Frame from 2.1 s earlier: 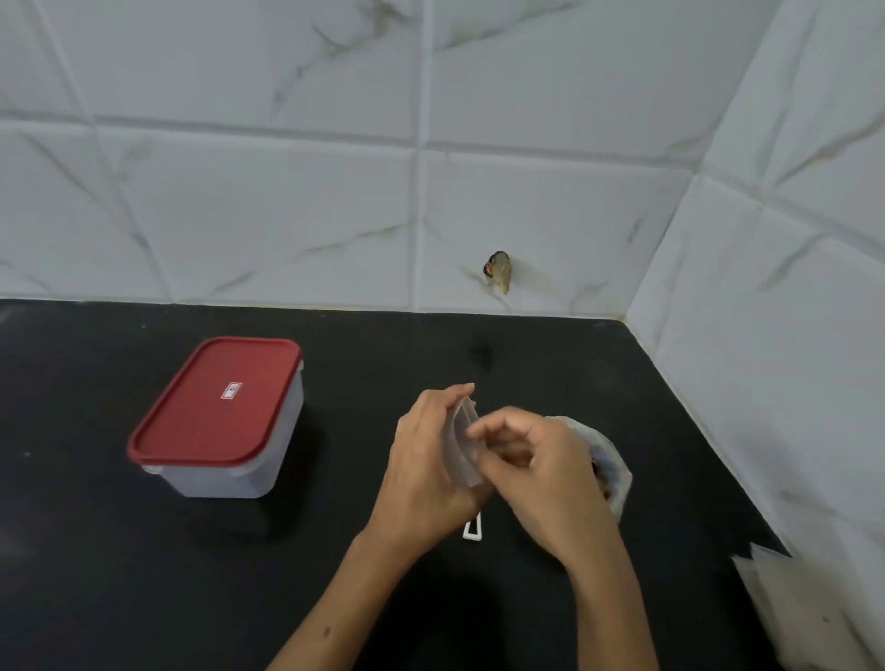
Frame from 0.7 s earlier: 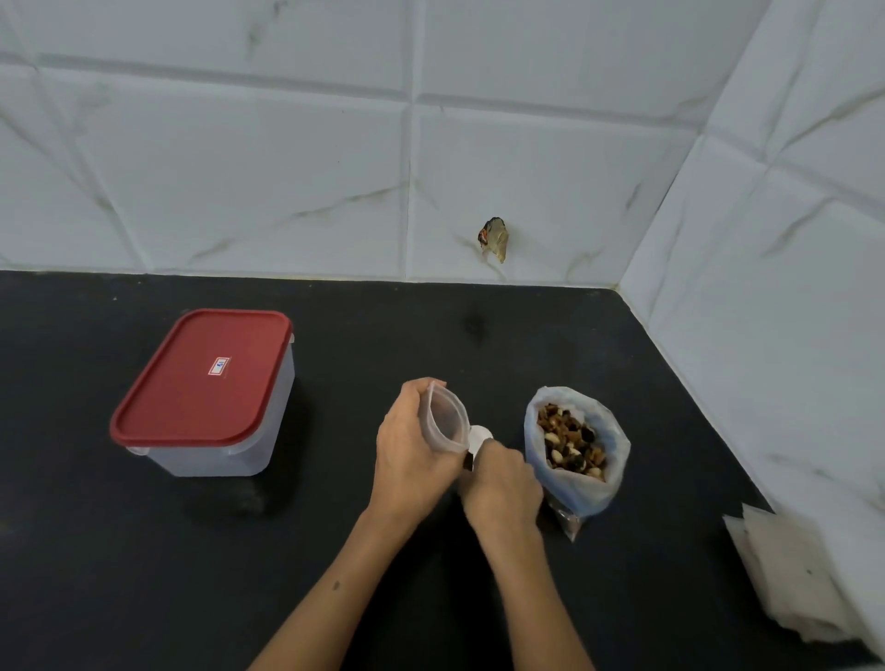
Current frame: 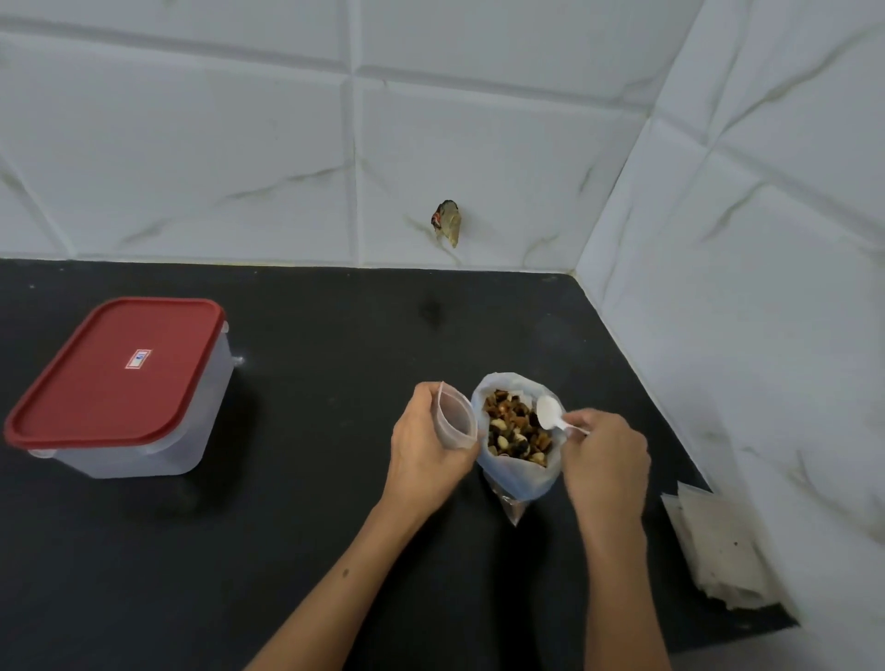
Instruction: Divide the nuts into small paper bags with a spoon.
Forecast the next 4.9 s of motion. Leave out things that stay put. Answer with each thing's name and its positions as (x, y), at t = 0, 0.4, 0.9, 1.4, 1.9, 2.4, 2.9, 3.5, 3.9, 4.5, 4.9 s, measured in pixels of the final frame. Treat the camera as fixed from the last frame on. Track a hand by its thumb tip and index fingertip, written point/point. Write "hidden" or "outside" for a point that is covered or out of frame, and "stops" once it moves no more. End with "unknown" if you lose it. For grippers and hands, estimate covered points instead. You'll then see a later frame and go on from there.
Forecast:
small translucent bag: (455, 418) (475, 415) (480, 417) (482, 420) (477, 408) (502, 396) (475, 406) (474, 409) (478, 402) (472, 409) (470, 411)
white plastic measuring spoon: (559, 419) (548, 419) (535, 420) (535, 419) (556, 411) (533, 383) (497, 402) (564, 430) (534, 414) stops
left hand: (486, 434)/(459, 397) (506, 428)/(481, 403) (518, 424)/(492, 405) (516, 431)/(495, 405) (503, 420)/(478, 392) (529, 408)/(501, 373) (507, 422)/(481, 386) (503, 420)/(480, 394) (508, 408)/(488, 388) (498, 413)/(483, 400) (495, 413)/(483, 402)
right hand: (570, 430)/(574, 407) (559, 426)/(562, 408) (552, 409)/(545, 419) (552, 430)/(536, 416) (573, 430)/(564, 418) (566, 393)/(550, 369) (524, 424)/(515, 399) (574, 439)/(576, 417) (539, 413)/(537, 397) (543, 411)/(530, 398) (553, 413)/(537, 405)

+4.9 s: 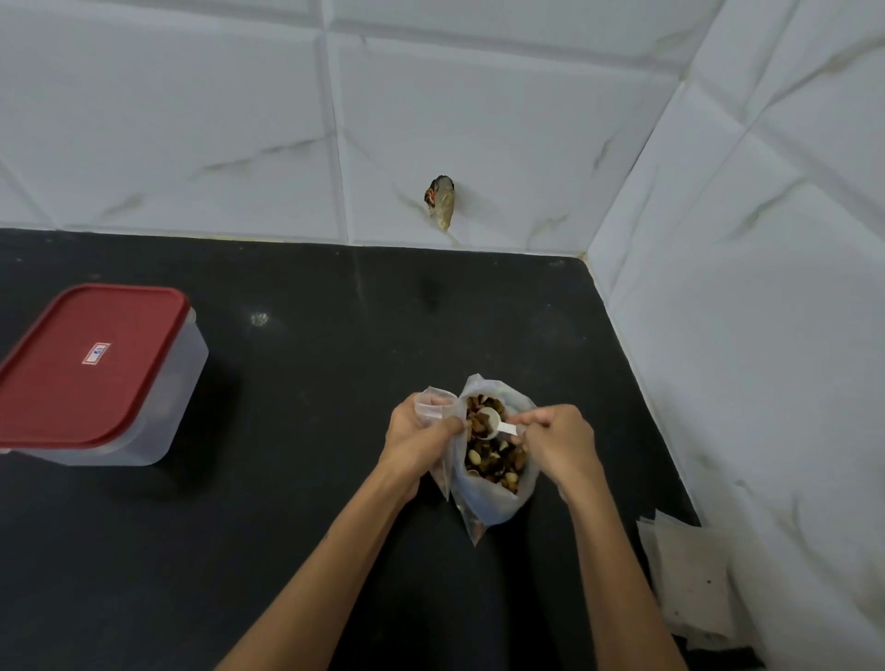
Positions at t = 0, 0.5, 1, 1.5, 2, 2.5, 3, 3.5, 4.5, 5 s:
small translucent bag: (437, 418) (446, 416) (447, 410) (481, 385) (484, 393) (480, 400) (462, 403) (433, 426) (429, 448) (434, 465)
white plastic measuring spoon: (502, 427) (499, 429) (512, 422) (555, 380) (513, 389) (500, 412) (539, 396) (508, 408) (518, 431) (519, 458)
left hand: (462, 423)/(453, 408) (466, 424)/(458, 401) (474, 418)/(454, 391) (501, 396)/(474, 363) (508, 402)/(482, 376) (510, 414)/(484, 381) (494, 413)/(467, 386) (462, 432)/(440, 408) (461, 433)/(448, 419) (465, 443)/(451, 429)
right hand: (526, 426)/(510, 414) (522, 435)/(506, 429) (535, 436)/(517, 425) (580, 392)/(562, 379) (551, 399)/(536, 376) (526, 419)/(521, 401) (564, 409)/(553, 386) (508, 418)/(517, 393) (532, 435)/(524, 412) (525, 433)/(536, 439)

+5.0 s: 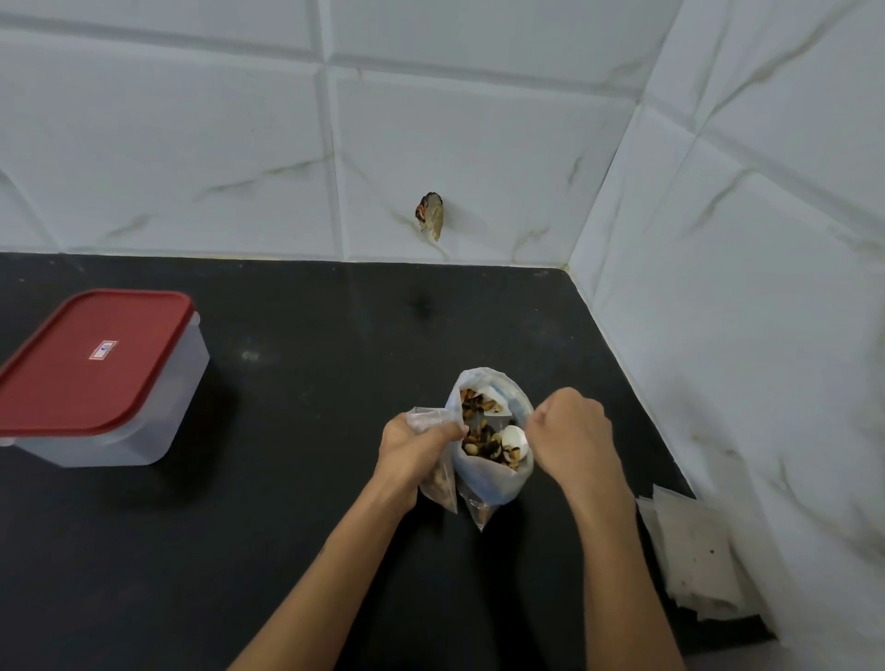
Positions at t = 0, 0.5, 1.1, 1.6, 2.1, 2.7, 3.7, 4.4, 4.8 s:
small translucent bag: (436, 454) (440, 457) (444, 425) (435, 411) (436, 426) (444, 431) (444, 426) (439, 426) (436, 423)
white plastic measuring spoon: (517, 441) (502, 439) (509, 433) (532, 425) (493, 409) (505, 425) (498, 423) (494, 420) (506, 416)
left hand: (464, 429)/(450, 419) (467, 432)/(448, 422) (476, 422)/(438, 408) (464, 408)/(432, 393) (457, 426)/(449, 408) (472, 426)/(456, 412) (473, 431)/(462, 423) (468, 429)/(456, 421) (463, 430)/(451, 417)
right hand: (522, 416)/(532, 422) (520, 440)/(508, 437) (531, 444)/(515, 432) (553, 430)/(538, 418) (508, 410)/(495, 400) (525, 434)/(507, 422) (517, 429)/(498, 415) (513, 426)/(495, 415) (525, 428)/(508, 416)

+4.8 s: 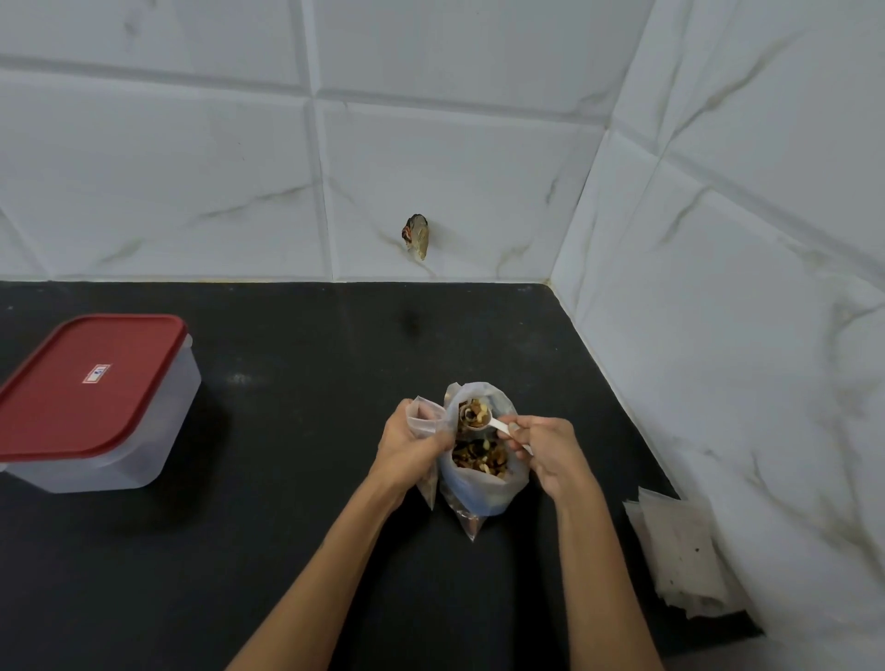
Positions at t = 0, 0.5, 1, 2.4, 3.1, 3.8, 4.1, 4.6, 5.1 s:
small translucent bag: (427, 432) (456, 394) (457, 385) (335, 402) (310, 411) (313, 420) (320, 435) (331, 423) (305, 427)
white plastic measuring spoon: (495, 423) (507, 372) (478, 373) (522, 454) stops
left hand: (454, 437)/(441, 425) (478, 400)/(449, 376) (487, 392)/(452, 367) (310, 339)/(348, 362) (317, 374)/(329, 380) (323, 392)/(329, 404) (329, 396)/(337, 406) (322, 394)/(333, 390) (301, 390)/(309, 391)
right hand: (514, 434)/(497, 423) (532, 376)/(515, 358) (508, 380)/(495, 369) (345, 392)/(348, 377) (333, 375)/(335, 374) (323, 392)/(329, 392) (334, 398)/(329, 398) (349, 389)/(345, 391) (311, 400)/(308, 397)

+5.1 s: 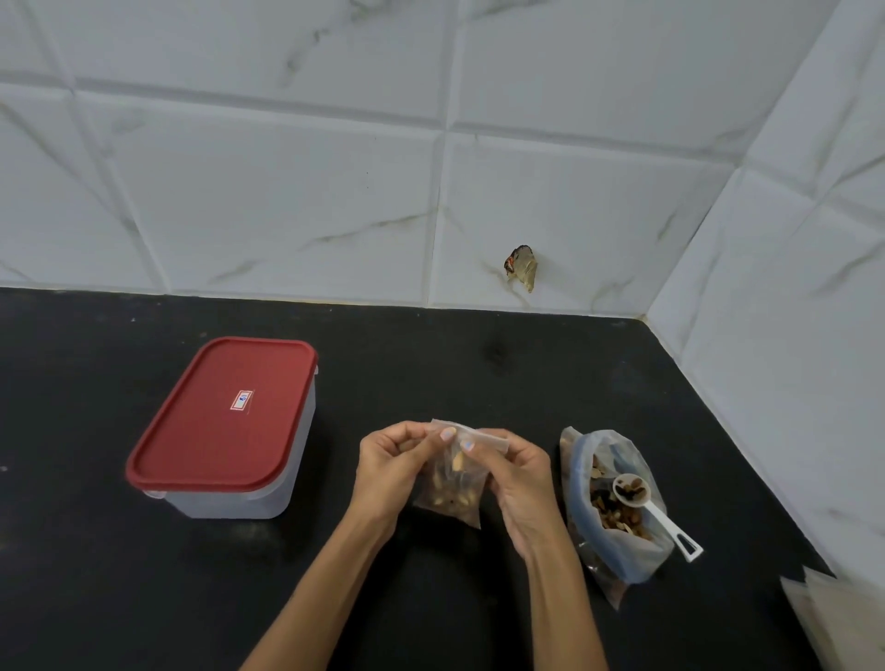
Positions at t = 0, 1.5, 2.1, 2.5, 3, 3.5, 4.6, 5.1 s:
small translucent bag: (455, 476) (448, 463) (437, 467) (435, 464) (421, 463) (416, 462) (409, 398) (408, 400)
left hand: (451, 435)/(455, 436) (425, 419)/(439, 430) (429, 421)/(436, 423) (422, 419)/(430, 426) (395, 414)/(403, 424) (384, 422)/(395, 428) (377, 377)/(383, 381) (374, 375)/(376, 372)
right hand: (460, 446)/(459, 443) (475, 424)/(462, 431) (434, 424)/(433, 426) (428, 426)/(429, 429) (444, 435)/(438, 442) (448, 428)/(437, 437) (436, 371)/(438, 381) (446, 370)/(440, 367)

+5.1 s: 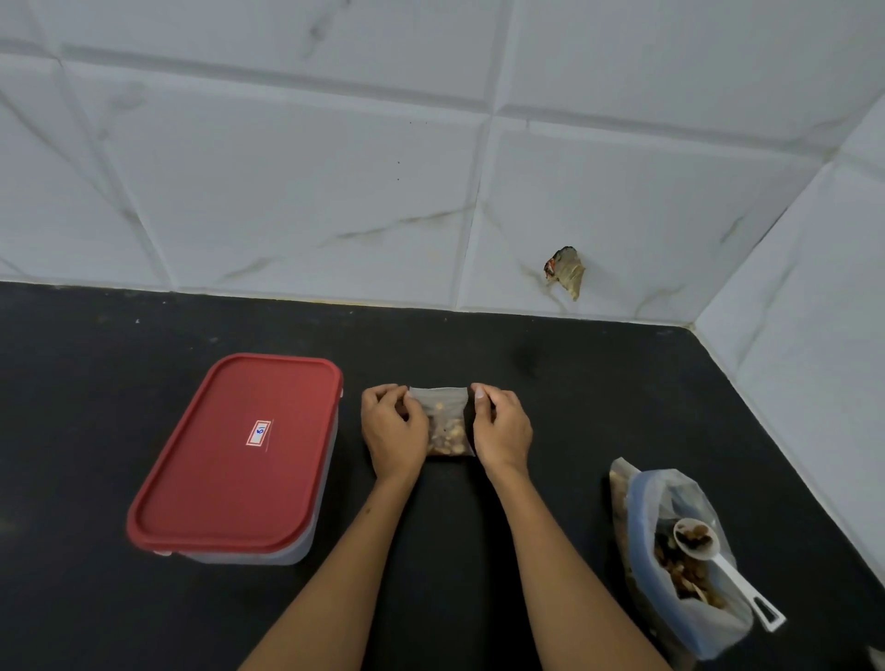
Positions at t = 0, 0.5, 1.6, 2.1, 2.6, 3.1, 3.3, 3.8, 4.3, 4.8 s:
white plastic measuring spoon: (726, 569) (726, 569) (726, 569) (726, 569) (726, 569) (726, 569) (726, 569) (726, 569) (728, 571) (739, 552)
small translucent bag: outside outside outside outside (655, 549) (648, 560) (656, 566) (645, 538) (634, 526) (622, 538)
left hand: (405, 394)/(406, 388) (472, 391)/(478, 385) outside outside (710, 623)/(679, 478) (670, 609)/(667, 482) (684, 590)/(661, 487) (700, 582)/(653, 512) (684, 553)/(636, 512) (681, 555)/(628, 534)
right hand: (485, 390)/(476, 384) (565, 418)/(571, 394) outside outside (737, 539)/(722, 535) (655, 574)/(673, 564) (655, 577)/(664, 584) (762, 615)/(797, 612) (760, 605)/(768, 600) (757, 572)/(769, 573)

